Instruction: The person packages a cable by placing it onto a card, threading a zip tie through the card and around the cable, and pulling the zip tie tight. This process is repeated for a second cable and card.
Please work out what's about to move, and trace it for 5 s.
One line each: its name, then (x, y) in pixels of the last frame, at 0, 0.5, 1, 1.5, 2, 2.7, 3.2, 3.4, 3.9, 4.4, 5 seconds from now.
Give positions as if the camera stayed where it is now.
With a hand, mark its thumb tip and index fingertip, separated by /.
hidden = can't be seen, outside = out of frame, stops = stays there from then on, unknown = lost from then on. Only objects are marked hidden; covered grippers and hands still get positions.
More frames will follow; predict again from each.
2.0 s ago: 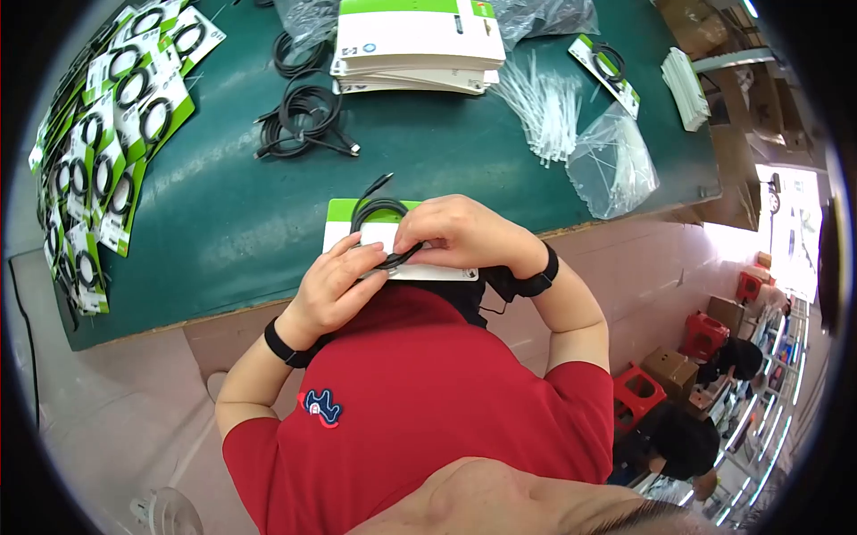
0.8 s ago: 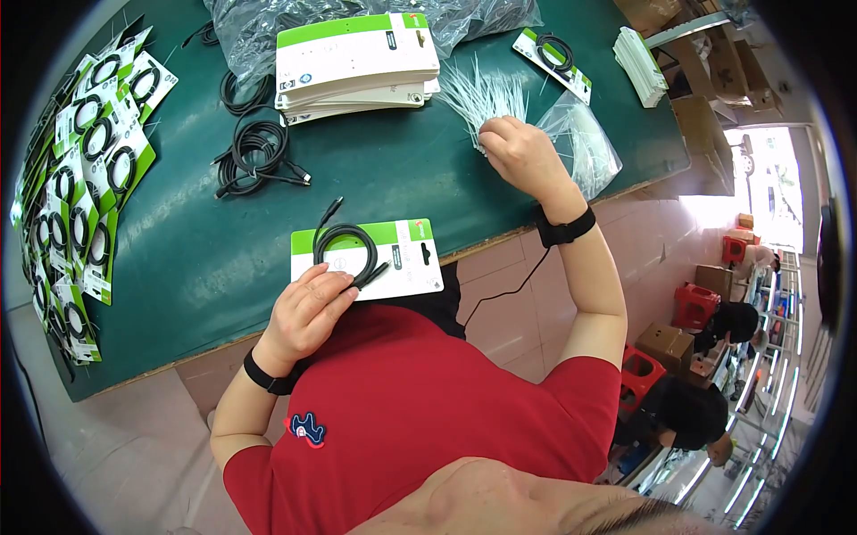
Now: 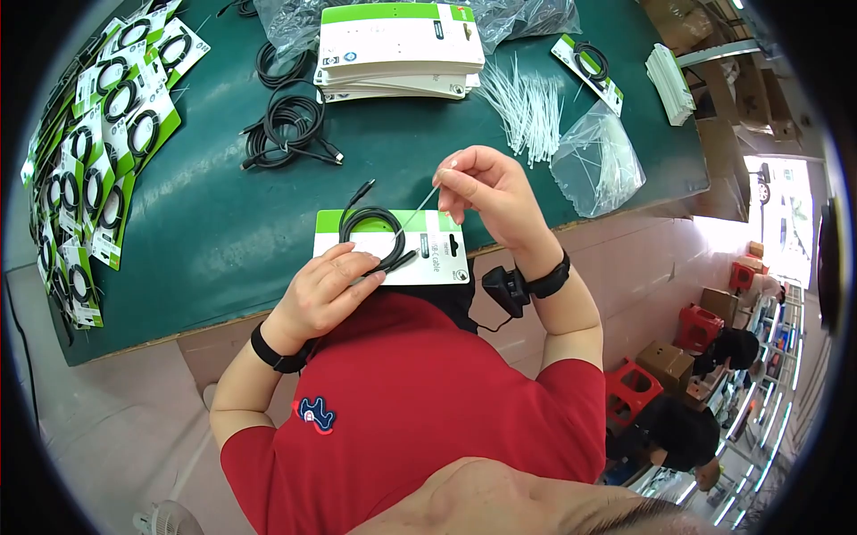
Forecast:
green and white packaging card: (391, 247) (390, 247) (390, 246) (394, 232) (389, 250) (383, 268) (374, 301) (378, 308) (382, 311) (383, 309) (403, 325)
coiled black USB cable: (372, 238) (371, 237) (372, 235) hidden hidden hidden hidden hidden hidden hidden (376, 302)
white zip tie: (419, 209) (413, 222) (407, 220) (420, 185) (407, 184) (379, 232) (369, 274) (372, 273) (380, 270) (388, 268) hidden
left hand: (363, 287)/(376, 275) (360, 278)/(376, 272) (362, 275)/(375, 265) (357, 217)/(358, 205) (366, 229)/(363, 218) (364, 240)/(365, 230) (366, 277)/(365, 267) (369, 285)/(369, 275) (375, 295)/(372, 281) (378, 290)/(370, 281) (368, 339)/(376, 341)
right hand: (446, 174)/(445, 173) (428, 182)/(432, 181) (427, 174)/(431, 169) (457, 152)/(463, 143) (422, 171)/(427, 162) (389, 228)/(388, 219) (380, 275)/(378, 267) (389, 282)/(383, 277) (396, 289)/(385, 283) (403, 289)/(389, 286) (406, 300)/(393, 296)

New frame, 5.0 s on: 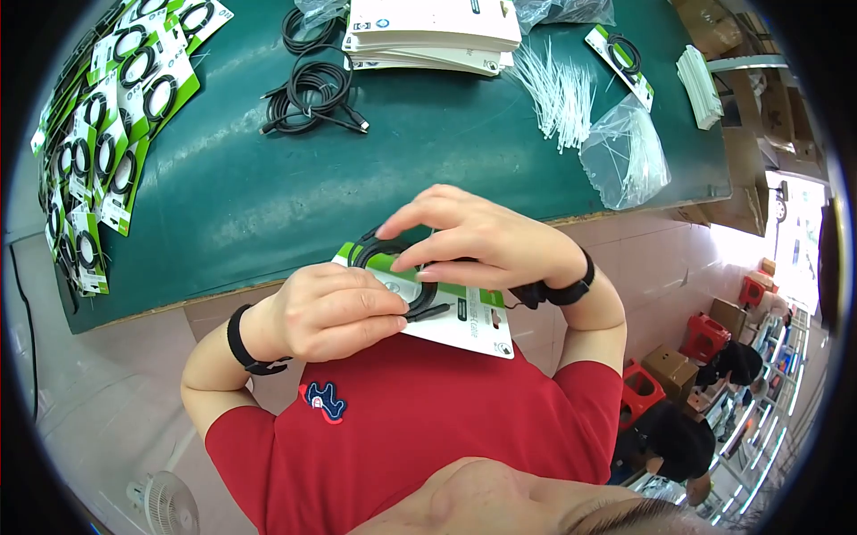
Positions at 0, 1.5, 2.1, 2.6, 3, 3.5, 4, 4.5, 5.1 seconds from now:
green and white packaging card: (423, 302) (424, 278) (423, 279) (424, 245) (423, 203) (423, 180) (415, 199) (418, 211) (398, 232)
coiled black USB cable: (396, 276) (392, 234) (392, 235) (395, 229) (376, 204) (375, 161) (377, 181) (379, 191) (387, 223)
white zip tie: hidden (410, 270) (407, 270) (418, 252) (413, 205) (404, 203) (387, 206) (395, 224) (406, 252)
left hand: (384, 315)/(394, 317) (388, 285)/(394, 277) (389, 280)/(393, 276) (399, 250)/(402, 241) (400, 209)/(396, 202) (383, 196)/(383, 190) (378, 223)/(376, 213) (383, 237)/(384, 230) (391, 275)/(394, 258)
right hand: (428, 276)/(415, 270) (431, 267)/(427, 258) (434, 275)/(423, 266) (444, 272)/(428, 249) (425, 237)/(423, 224) (412, 221)/(404, 215) (399, 242)/(388, 232) (425, 253)/(407, 241) (428, 213)/(427, 195)

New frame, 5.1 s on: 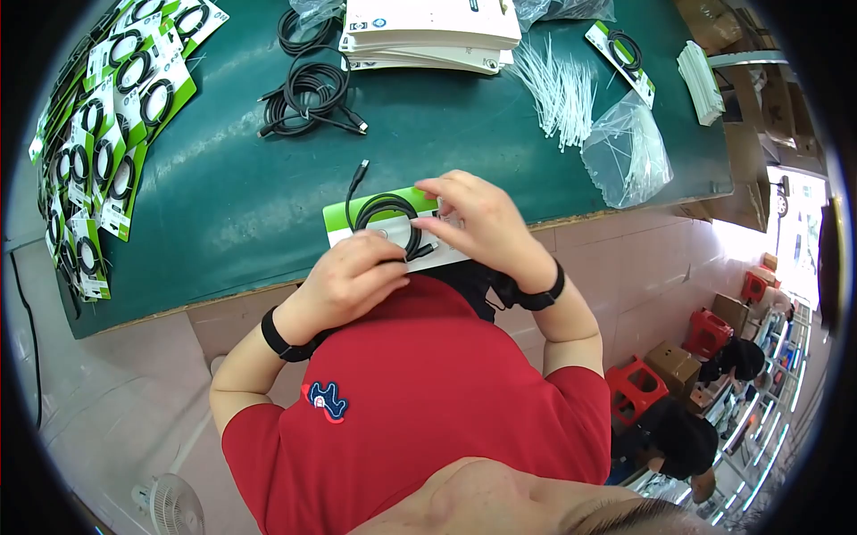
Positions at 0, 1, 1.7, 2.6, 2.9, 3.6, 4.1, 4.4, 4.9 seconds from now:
green and white packaging card: (399, 234) (394, 234) (391, 240) (394, 270) (391, 246) (395, 224) (402, 224) stops
coiled black USB cable: (387, 226) (394, 229) (389, 238) (389, 273) (384, 252) (388, 233) (392, 226) stops
white zip tie: (407, 254) (400, 254) (401, 260) (404, 298) (396, 272) (409, 267) stops
left hand: (392, 277)/(395, 261) (370, 218)/(381, 189) (373, 219)/(376, 200) (375, 254)/(380, 228) (378, 246)/(379, 219) (369, 227)/(375, 212) (371, 231)/(379, 217) stops
right hand: (428, 215)/(427, 196) (408, 213)/(402, 187) (402, 214)/(399, 200) (400, 253)/(395, 239) (401, 240)/(396, 226) (402, 230)/(397, 214) (560, 125)/(555, 118) (557, 118)/(555, 113) (555, 106)/(558, 101)

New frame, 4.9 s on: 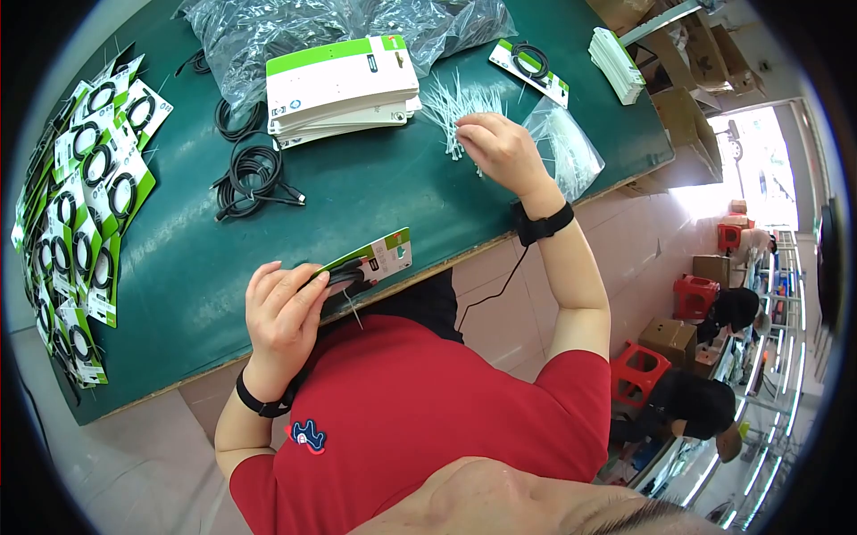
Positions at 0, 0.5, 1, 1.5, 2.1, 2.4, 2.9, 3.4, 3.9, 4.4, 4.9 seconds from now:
green and white packaging card: (344, 278) (344, 278) (344, 281) (348, 292) (352, 294) (353, 295) (355, 296) (355, 296) (356, 297) (357, 314) (356, 315)
coiled black USB cable: (336, 281) (336, 281) (337, 284) (341, 296) (346, 299) (347, 301) (348, 304) (349, 308) (349, 311) hidden hidden
white zip tie: (458, 131) (459, 123) (388, 183) (354, 226) (342, 239) (343, 248) (349, 253) (348, 257) (347, 260) (351, 266) (348, 276)
left hand: (322, 290)/(324, 277) (322, 290)/(323, 277) (324, 297)/(325, 282) (326, 308)/(328, 295) (327, 312)/(327, 303) stops
right hand: (462, 139)/(463, 134) (467, 122)/(465, 109) (406, 158)/(403, 150) (358, 169)/(362, 165) (335, 188)/(341, 187) (333, 202)/(341, 201) (338, 215)/(346, 214) unknown

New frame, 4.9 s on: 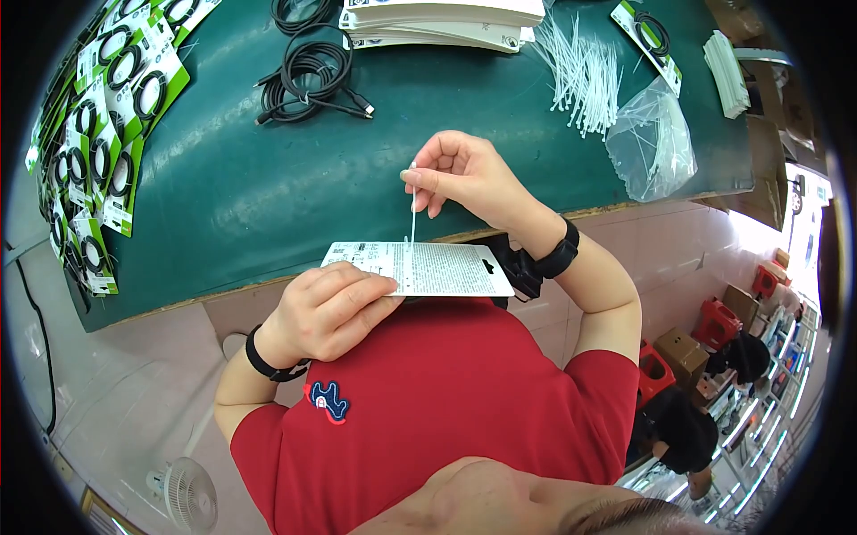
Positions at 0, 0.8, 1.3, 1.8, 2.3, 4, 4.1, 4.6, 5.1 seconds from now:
green and white packaging card: (415, 269) (406, 233) (401, 211) (391, 203) (406, 234) (399, 249) (400, 250) (403, 229) (431, 181)
coiled black USB cable: hidden (404, 237) (389, 218) (380, 207) (403, 236) (394, 254) (395, 255) (388, 237) (400, 203)
white zip tie: (406, 247) (404, 268) (418, 264) (396, 250) (432, 258) (424, 276) (425, 276) (420, 262) (441, 234)
white zip tie: (414, 218) (423, 219) (394, 241) (409, 204) (396, 186) (392, 208) (390, 209) (374, 195) (367, 154)
left hand: (377, 305)/(389, 295) (382, 241)/(391, 230) (375, 215)/(379, 193) (371, 201)/(373, 180) (385, 206)/(384, 192) unknown
right hand: (407, 175)/(415, 173) (438, 182)/(425, 164) (412, 257)/(395, 243) (410, 217)/(413, 213) (400, 193)/(400, 190) (402, 216)/(409, 212) (400, 218)/(408, 212) (433, 193)/(437, 180) (415, 181)/(395, 137)

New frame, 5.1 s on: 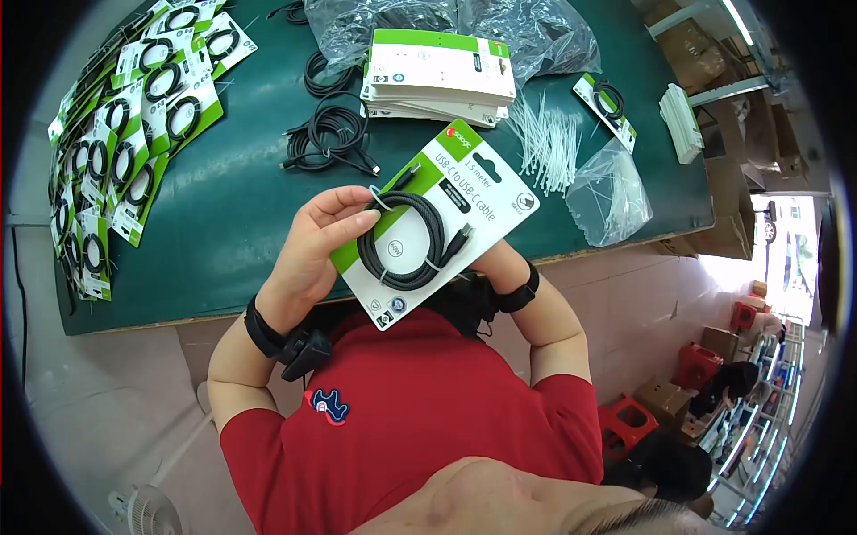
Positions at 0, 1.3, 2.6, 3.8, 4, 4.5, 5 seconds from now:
green and white packaging card: (426, 225) (379, 217) (377, 221) (386, 210) (376, 211) (372, 227) (384, 238)
coiled black USB cable: (402, 241) (377, 229) (378, 232) (382, 219) (375, 228) (364, 239) (379, 263)
white zip tie: (433, 266) hidden hidden hidden hidden (394, 248) (409, 254)
white zip tie: (379, 201) (353, 215) (339, 225) (352, 212) (345, 225) (338, 237) (347, 257)
left hand: (365, 218)/(368, 196) (346, 235)/(339, 212) (371, 266)/(370, 250) (343, 223)/(321, 189) (357, 240)/(353, 219) (354, 258)/(361, 235) (362, 290)/(372, 240)
right hand: (412, 226)/(399, 190) (391, 265)/(383, 250) (406, 254)/(400, 242) (405, 253)/(397, 243) (402, 266)/(396, 256) (524, 169)/(516, 161) (552, 140)/(553, 139)

